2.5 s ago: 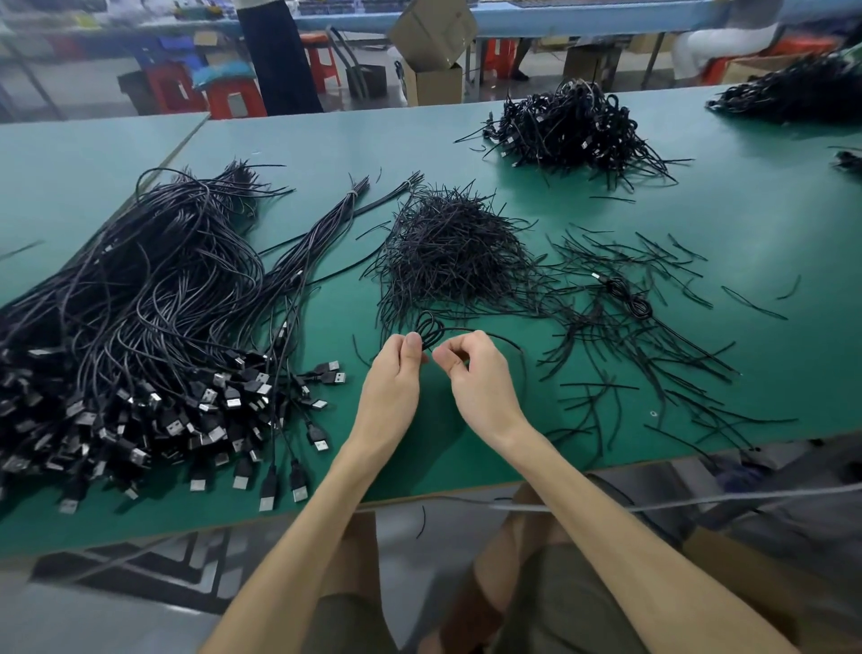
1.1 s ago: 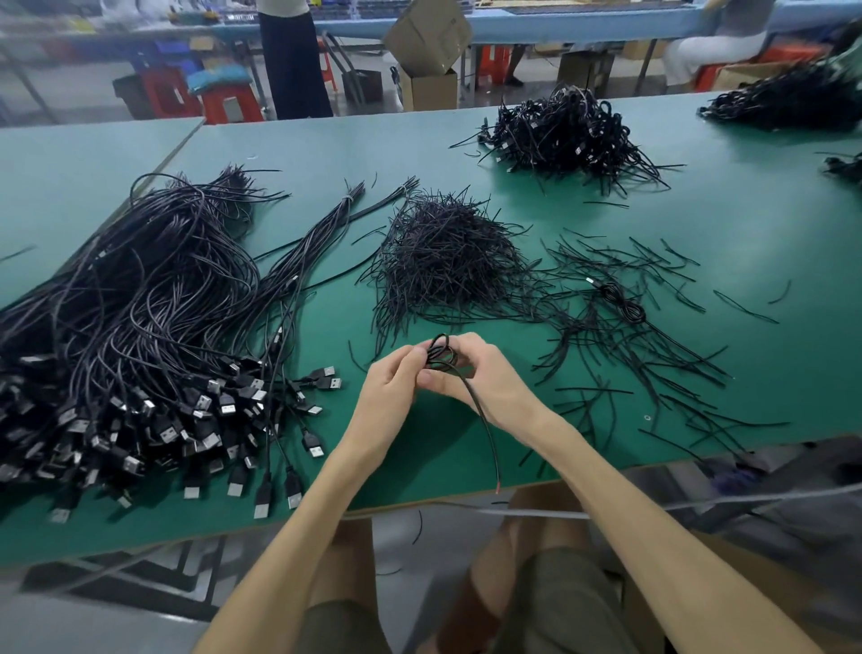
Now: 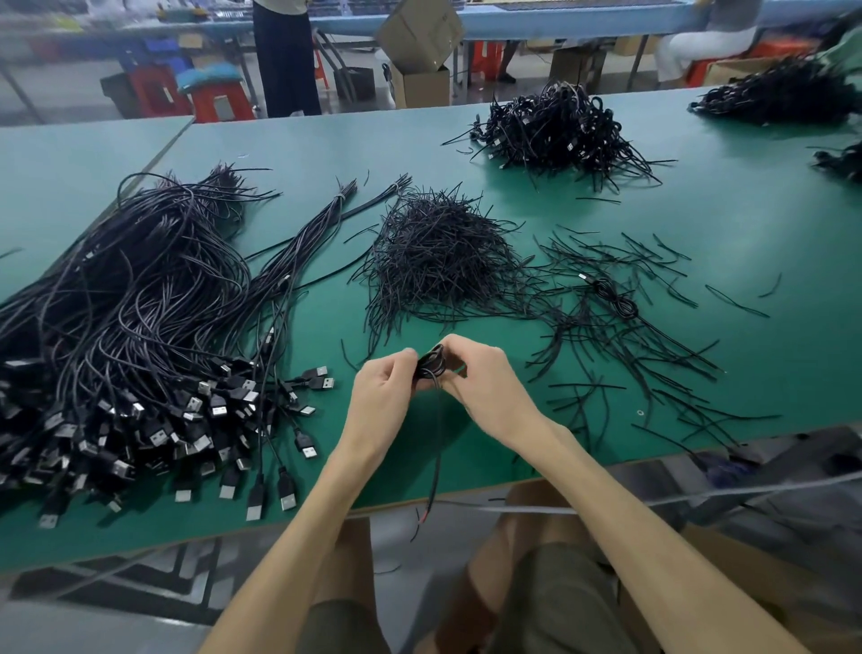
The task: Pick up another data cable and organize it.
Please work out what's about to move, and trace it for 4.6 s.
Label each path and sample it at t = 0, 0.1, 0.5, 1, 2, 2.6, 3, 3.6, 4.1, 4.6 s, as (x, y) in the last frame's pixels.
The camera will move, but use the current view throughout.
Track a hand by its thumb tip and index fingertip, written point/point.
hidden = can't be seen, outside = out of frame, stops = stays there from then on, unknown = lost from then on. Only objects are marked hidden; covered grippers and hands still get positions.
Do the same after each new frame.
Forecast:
black USB data cable: (430, 364) (430, 367) (427, 363) (434, 349) (448, 351) (462, 345) (447, 322) (430, 346) (442, 356) (440, 354)
left hand: (409, 353)/(401, 390) (409, 357)/(397, 395) (410, 339)/(417, 396) (424, 352)/(427, 360) (437, 366)/(433, 360) (456, 376)/(464, 315) (444, 328)/(454, 322) (439, 310)/(440, 305) (447, 344)/(433, 372) (425, 349)/(438, 333)
right hand: (439, 375)/(434, 375) (438, 378)/(430, 379) (427, 369)/(430, 381) (445, 352)/(441, 371) (455, 354)/(454, 367) (477, 338)/(480, 350) (453, 334)/(459, 348) (457, 336)/(459, 354) (462, 348)/(469, 360) (462, 348)/(470, 365)

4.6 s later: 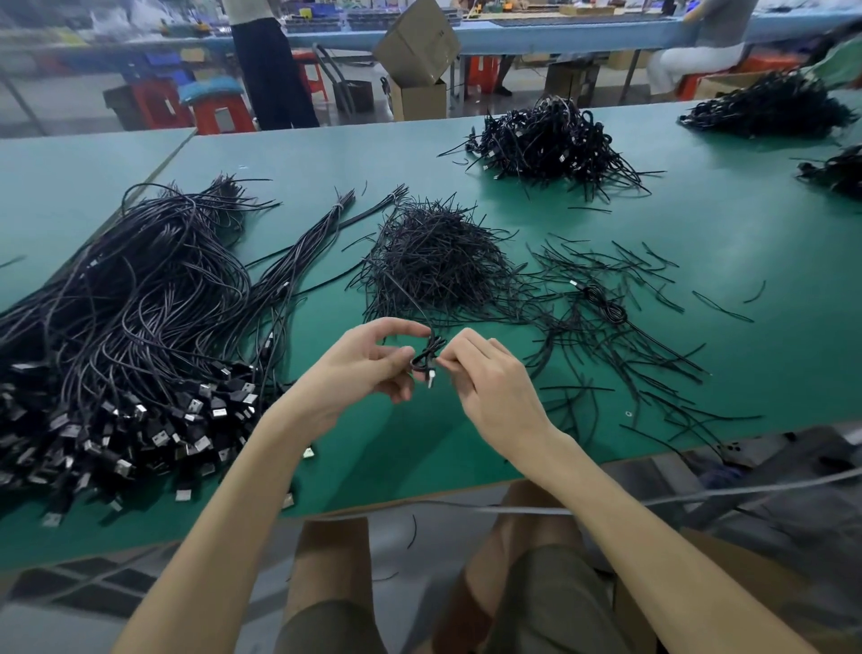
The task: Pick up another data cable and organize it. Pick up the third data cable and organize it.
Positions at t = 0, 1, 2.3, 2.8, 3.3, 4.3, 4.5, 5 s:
black USB data cable: (427, 357) (424, 345) (580, 274) (579, 293) stops
black USB data cable: hidden hidden hidden hidden (279, 339) (419, 324) (405, 297) (396, 373)
left hand: (412, 353)/(425, 337) (425, 334)/(408, 352) (372, 350)/(368, 331) (290, 351)/(281, 335) (287, 337)/(269, 338) (386, 325)/(401, 322) (339, 293)/(362, 273) (356, 288)/(372, 327)
right hand: (448, 351)/(456, 368) (442, 351)/(450, 369) (570, 280)/(588, 281) (569, 322)/(590, 293) (498, 355)/(509, 339) (510, 323)/(493, 321) (489, 334)/(483, 339) (409, 384)/(419, 418)

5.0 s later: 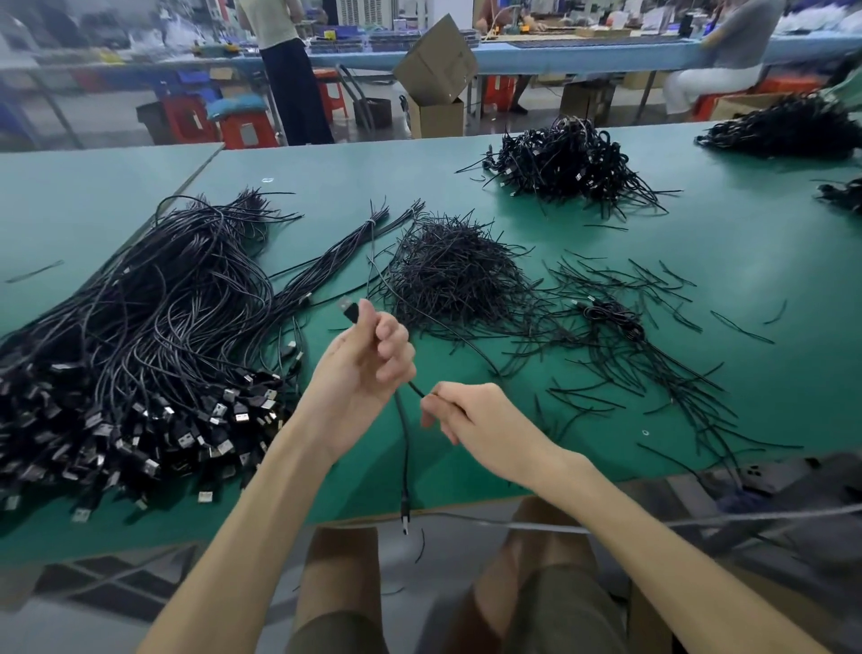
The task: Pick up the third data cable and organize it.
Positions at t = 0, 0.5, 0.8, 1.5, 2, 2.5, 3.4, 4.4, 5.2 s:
black USB data cable: (412, 386) (453, 384) (447, 369) (438, 387) (404, 375) (423, 369) (429, 378) (415, 375) (419, 361)
left hand: (376, 301)/(391, 340) (460, 395)/(456, 400) (453, 382)/(461, 383) (440, 389)/(439, 427) (380, 336)/(415, 329) (425, 375)/(441, 386) (438, 363)/(439, 406) (416, 355)/(447, 370) (437, 378)/(448, 370)
right hand: (425, 397)/(433, 430) (449, 346)/(486, 389) (451, 333)/(478, 385) (448, 388)/(489, 396) (431, 377)/(447, 414) (428, 339)/(452, 383) (442, 381)/(461, 384) (425, 410)/(408, 340) (457, 398)/(421, 346)

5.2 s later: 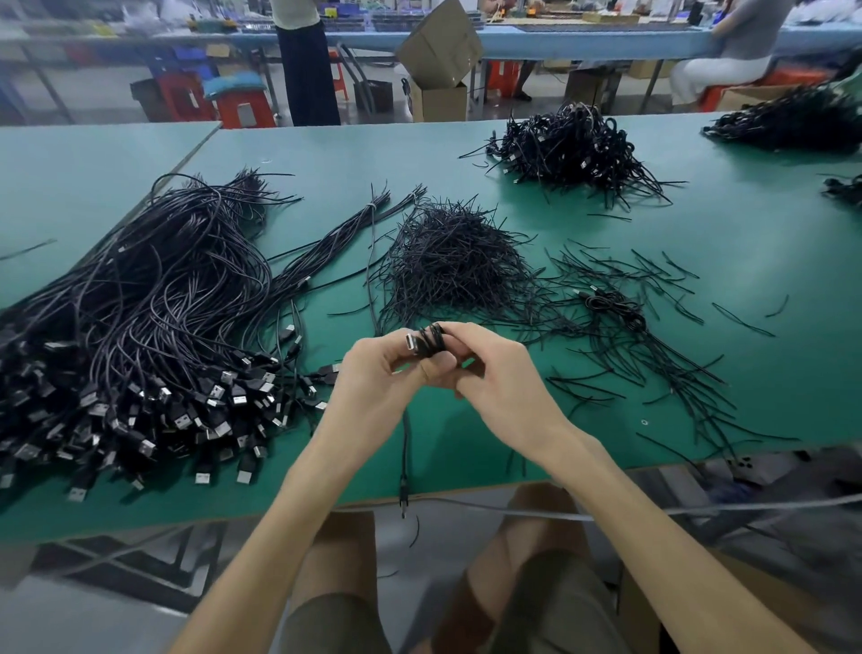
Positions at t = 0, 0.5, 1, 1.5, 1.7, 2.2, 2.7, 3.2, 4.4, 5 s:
black USB data cable: (428, 341) (443, 395) (450, 404) (441, 401) (432, 367) (423, 345) (420, 347) (418, 346) (437, 360) (433, 363)
black twist tie: hidden hidden hidden hidden hidden hidden hidden (465, 353) (454, 370) (440, 371)
left hand: (447, 359)/(458, 351) (459, 405)/(429, 398) (445, 391)/(421, 419) (449, 397)/(428, 430) (422, 377)/(416, 402) (419, 359)/(424, 381) (414, 359)/(421, 381) (414, 360)/(420, 379) (424, 347)/(423, 393) (418, 342)/(415, 398)
right hand: (465, 380)/(431, 327) (481, 399)/(460, 402) (469, 429)/(448, 394) (485, 414)/(450, 398) (479, 385)/(461, 332) (490, 334)/(533, 330) (508, 331)/(519, 335) (477, 347)/(485, 351) (439, 382)/(450, 361) (425, 381)/(422, 363)

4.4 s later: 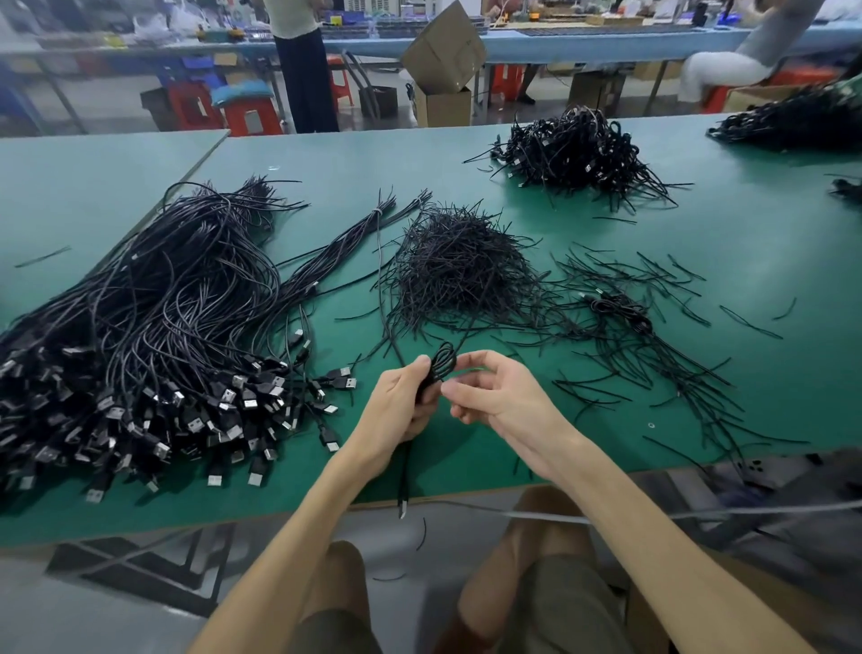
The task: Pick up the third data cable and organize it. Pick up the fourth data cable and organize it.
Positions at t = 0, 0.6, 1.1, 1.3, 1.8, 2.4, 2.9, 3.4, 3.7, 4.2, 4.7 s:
black USB data cable: (439, 367) (434, 370) (428, 375) (431, 370) (461, 362) (459, 347) (438, 383) (457, 370) (467, 358) (455, 381) (491, 345)
black twist tie: (455, 376) (441, 378) (435, 376) (438, 367) (465, 355) hidden hidden (466, 364) hidden hidden hidden
left hand: (426, 354)/(425, 400) (420, 349)/(417, 405) (415, 346)/(414, 406) (412, 354)/(427, 372) (440, 344)/(468, 325) (460, 333)/(460, 313) (456, 335)/(423, 391) (439, 365)/(447, 326) (462, 373)/(464, 370) (466, 331)/(419, 377) (458, 352)/(467, 378)
right hand: (441, 388)/(452, 368) (427, 387)/(424, 370) (437, 374)/(444, 388) (445, 364)/(458, 376) (484, 366)/(486, 371) (481, 355)/(478, 363) (474, 367)/(477, 374) (498, 371)/(487, 368) (493, 379)/(477, 375) (490, 369)/(481, 378) (500, 362)/(500, 355)

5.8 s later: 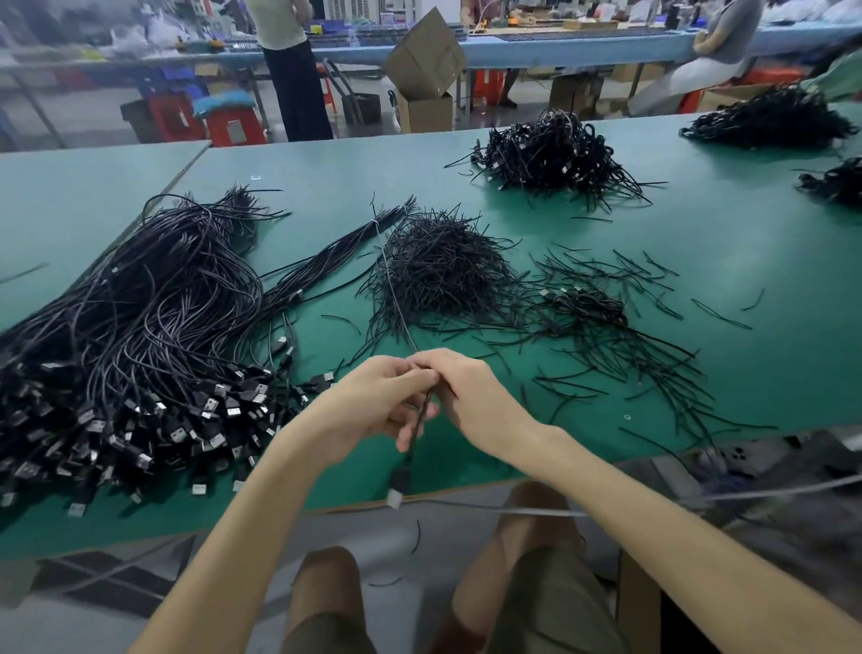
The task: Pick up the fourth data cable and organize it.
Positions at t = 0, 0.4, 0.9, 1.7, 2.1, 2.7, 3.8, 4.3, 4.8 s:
black USB data cable: (423, 398) (397, 372) (386, 405) (410, 417) (457, 421) (441, 410) (415, 386) (448, 397) (411, 387)
left hand: (435, 378)/(435, 395) (414, 376)/(430, 365) (412, 360)/(429, 377) (381, 312)/(387, 348) (463, 393)/(455, 428) (399, 330)/(398, 396) (411, 333)/(456, 336) (446, 393)/(429, 442) (408, 345)/(454, 367)
right hand: (443, 385)/(409, 362) (405, 397)/(371, 409) (404, 410)/(386, 443) (449, 395)/(464, 445) (455, 349)/(486, 396) (460, 360)/(492, 400) (434, 374)/(437, 422) (446, 380)/(486, 400) (434, 346)/(440, 399)

